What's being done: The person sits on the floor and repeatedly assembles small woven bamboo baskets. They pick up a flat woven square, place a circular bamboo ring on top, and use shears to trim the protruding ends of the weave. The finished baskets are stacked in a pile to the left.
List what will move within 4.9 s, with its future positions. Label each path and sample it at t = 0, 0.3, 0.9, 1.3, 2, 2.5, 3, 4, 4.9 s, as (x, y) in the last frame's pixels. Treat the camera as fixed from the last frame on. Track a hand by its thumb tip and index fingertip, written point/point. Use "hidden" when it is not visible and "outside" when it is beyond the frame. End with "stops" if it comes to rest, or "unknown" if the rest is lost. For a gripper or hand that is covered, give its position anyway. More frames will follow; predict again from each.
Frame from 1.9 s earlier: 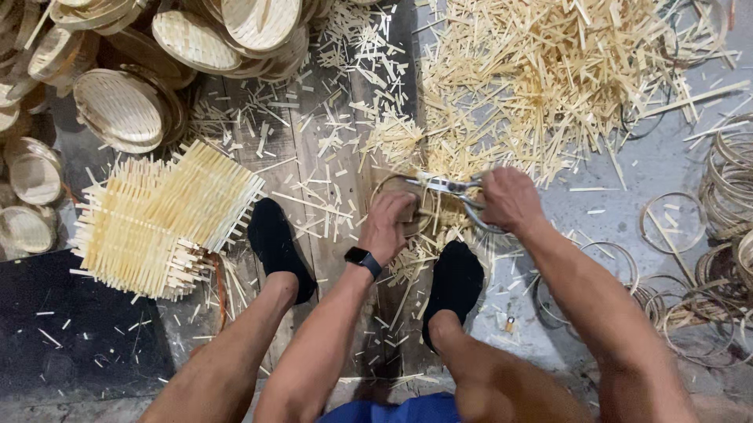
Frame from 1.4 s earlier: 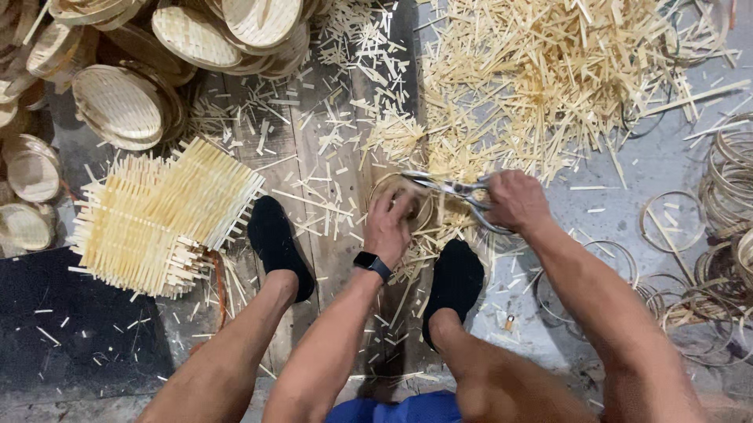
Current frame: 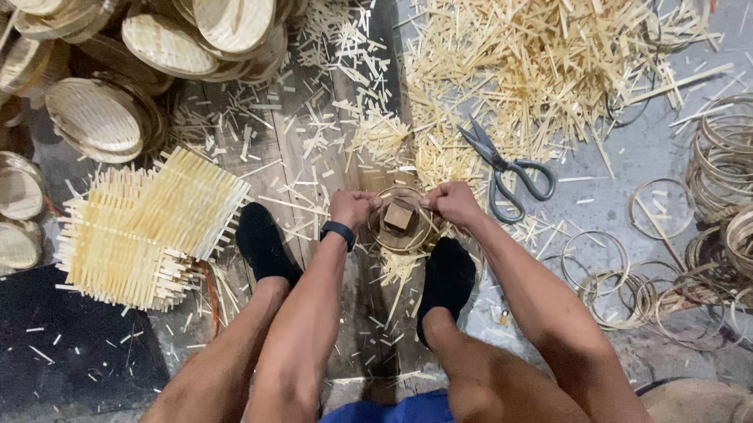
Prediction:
wooden disc with block handle: (400, 217) (401, 209) (425, 213) (433, 222) (440, 217) (387, 213) (379, 213) hidden hidden
woven bamboo piece: (192, 202) (192, 202) (192, 202) (192, 202) (192, 202) (192, 202) (265, 170) (371, 200) (378, 216)
left hand: (379, 200)/(375, 198) (382, 229)/(385, 227) (409, 223)/(398, 204) (385, 194)/(394, 194) (377, 119)/(387, 146) (283, 212)/(271, 183) (279, 211)/(286, 194) (344, 217)/(338, 205) (396, 163)/(390, 149)
right hand: (421, 202)/(424, 204) (426, 221)/(432, 230) (422, 221)/(431, 214) (453, 220)/(441, 220) (465, 216)/(451, 215) (411, 215)/(403, 212) (425, 207)/(416, 208) (405, 209)/(421, 199) (592, 191)/(579, 176)

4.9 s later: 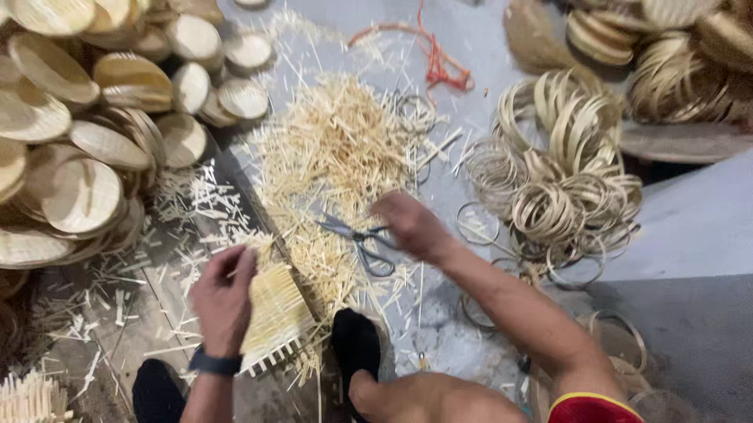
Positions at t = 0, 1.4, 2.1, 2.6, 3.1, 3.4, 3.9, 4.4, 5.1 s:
woven bamboo piece: (273, 315) (273, 315) (273, 315) (273, 315) (273, 315) (273, 315) (278, 290) (283, 288) (277, 279)
thin bamboo ring: hidden (231, 275) (282, 295) (285, 293) (290, 293) (289, 294) (291, 290) (290, 291) (280, 278)
left hand: (249, 255)/(244, 249) (200, 291)/(200, 315) (251, 307)/(245, 303) (258, 306)/(252, 303) (265, 307)/(257, 301) (257, 298)/(252, 301) (274, 274)/(271, 267) (275, 262)/(272, 268) (265, 277)/(257, 264)
right hand: (387, 217)/(374, 211) (242, 264)/(266, 279) (296, 280)/(300, 270) (299, 279)/(303, 272) (300, 277)/(303, 271) (302, 277)/(305, 269) (294, 320)/(299, 335) (300, 284)/(304, 286) (353, 188)/(363, 185)

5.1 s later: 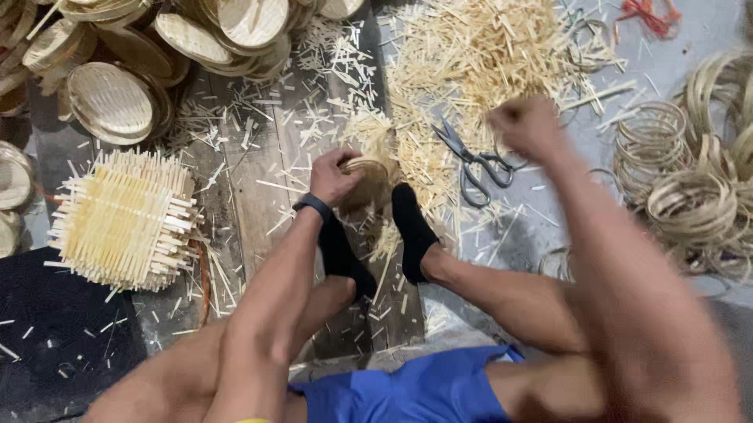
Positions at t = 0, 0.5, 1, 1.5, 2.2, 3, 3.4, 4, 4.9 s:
metal shears: (469, 159) (464, 179) (473, 211) (458, 225) (428, 208) (423, 189) (425, 187) (412, 186) (406, 181)
wooden disc with block handle: (367, 188) (360, 207) (360, 207) (366, 206) (373, 197) (368, 191) (373, 190) (373, 198) (372, 200)
woven bamboo piece: (368, 179) (360, 204) (360, 204) (368, 205) (376, 197) (369, 190) (373, 187) (371, 196) (368, 193)
thin bamboo ring: (368, 180) (360, 205) (360, 205) (364, 205) (373, 196) (369, 190) (374, 187) (374, 196) (372, 199)
left hand: (359, 172)/(356, 157) (407, 235)/(415, 229) (429, 210)/(433, 206) (379, 198)/(375, 184) (385, 199)/(366, 180) (375, 205)/(379, 178) (387, 199)/(386, 176) (376, 206)/(379, 179) (378, 214)/(385, 188)
right hand: (489, 119)/(495, 121) (475, 211)/(486, 195) (475, 241)/(480, 235) (447, 235)/(460, 241) (427, 221)/(445, 202) (435, 200)/(452, 186) (443, 195)/(455, 185) (426, 196)/(444, 185) (417, 193)/(439, 177)

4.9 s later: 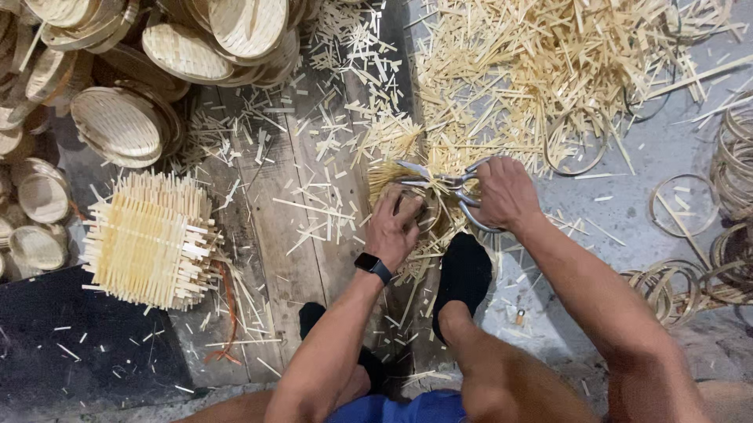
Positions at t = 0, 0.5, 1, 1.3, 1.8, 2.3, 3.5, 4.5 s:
metal shears: (449, 183) (456, 189) (467, 190) (479, 193) (480, 194) (490, 187) (533, 169) (533, 169)
wooden disc with block handle: (407, 207) (412, 209) (411, 211) (408, 210) (415, 217) (413, 219) (420, 225) (407, 211)
woven bamboo piece: (402, 200) (410, 201) (412, 208) (408, 210) (414, 216) (412, 217) (419, 222) (407, 214)
thin bamboo ring: (407, 207) (412, 208) (411, 210) (408, 210) (414, 216) (412, 217) (419, 222) (407, 214)
left hand: (412, 228)/(420, 199) (402, 226)/(416, 193) (420, 225)/(420, 198) (414, 230)/(422, 203) (410, 236)/(432, 220) (402, 237)/(425, 224) (398, 210)/(390, 198) (396, 232)/(397, 229)
right hand: (462, 200)/(491, 179) (461, 203)/(489, 179) (468, 204)/(494, 183) (483, 205)/(510, 182) (493, 205)/(513, 188) (503, 191)/(523, 185) (442, 214)/(441, 211) (432, 216)/(437, 216)

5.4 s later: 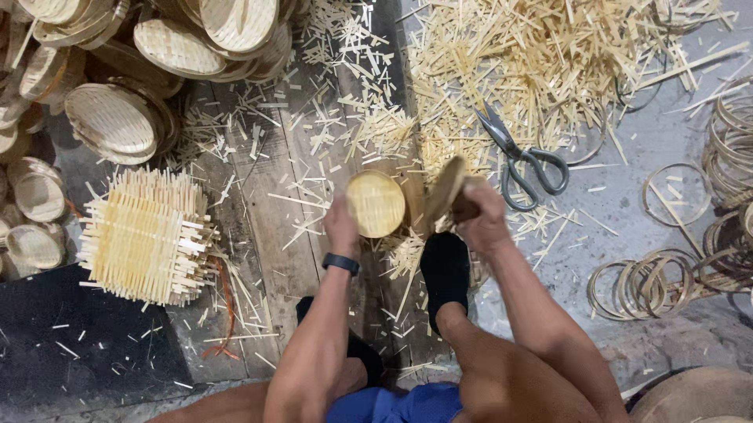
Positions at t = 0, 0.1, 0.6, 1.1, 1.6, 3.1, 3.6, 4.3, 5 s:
wooden disc with block handle: (446, 192) (470, 183) (504, 198) (511, 203) (456, 193) (390, 190) hidden hidden hidden
woven bamboo piece: (375, 203) (366, 198) (378, 192) outside hidden hidden hidden hidden hidden
woven bamboo piece: (146, 235) (146, 235) (146, 235) (146, 235) (146, 235) (102, 146) (387, 202) stops
thin bamboo ring: (375, 203) (366, 198) (378, 192) outside hidden hidden hidden hidden hidden
thin bamboo ring: (576, 134) (576, 134) (576, 134) (576, 134) (576, 134) (576, 134) (576, 134) (576, 134) (603, 121)
left hand: (343, 194)/(352, 193) (334, 200)/(345, 196) (357, 225)/(367, 209) (244, 7)/outside (405, 190)/(399, 183) (178, 215)/(177, 207) (367, 222)/(338, 202) (362, 211)/(356, 204) (350, 202)/(310, 192)
right hand: (464, 190)/(466, 195) (480, 188)/(488, 185) (494, 207)/(515, 185) (501, 213)/(524, 191) (474, 199)/(470, 180) (436, 201)/(428, 204) (413, 203)/(415, 190) (409, 201)/(415, 185) (604, 135)/(617, 136)

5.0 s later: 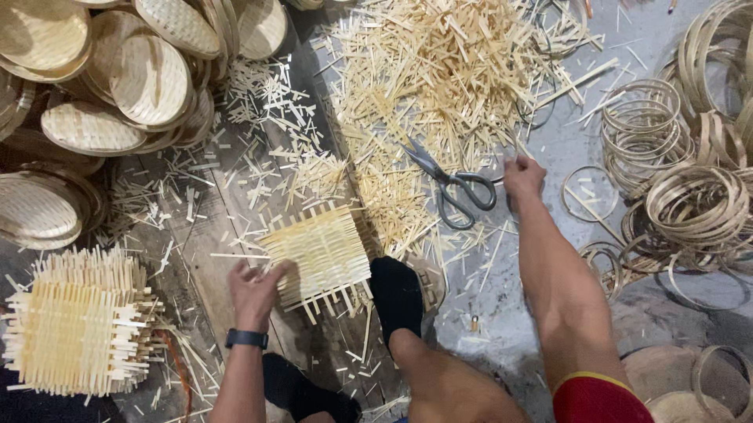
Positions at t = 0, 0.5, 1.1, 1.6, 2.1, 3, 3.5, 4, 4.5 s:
woven bamboo piece: (318, 255) (317, 287) stops
thin bamboo ring: (494, 156) (404, 280) outside outside outside (241, 388) (306, 299) (311, 286) (317, 285)
left hand: (284, 265)/(243, 261) (395, 253)/(402, 230) (247, 393)/(285, 412) (180, 353)/(257, 407) (195, 297)/(229, 309) (254, 267)/(265, 282) (299, 266)/(293, 260) (305, 263)/(295, 255) (311, 262)/(301, 253)
right hand: (507, 161)/(517, 160) (406, 264)/(411, 253) (300, 401)/(275, 396) (271, 405)/(287, 393) (350, 281)/(330, 293) (320, 268)/(345, 287) (357, 248)/(360, 234) (356, 240)/(360, 229) (356, 242)/(360, 231)

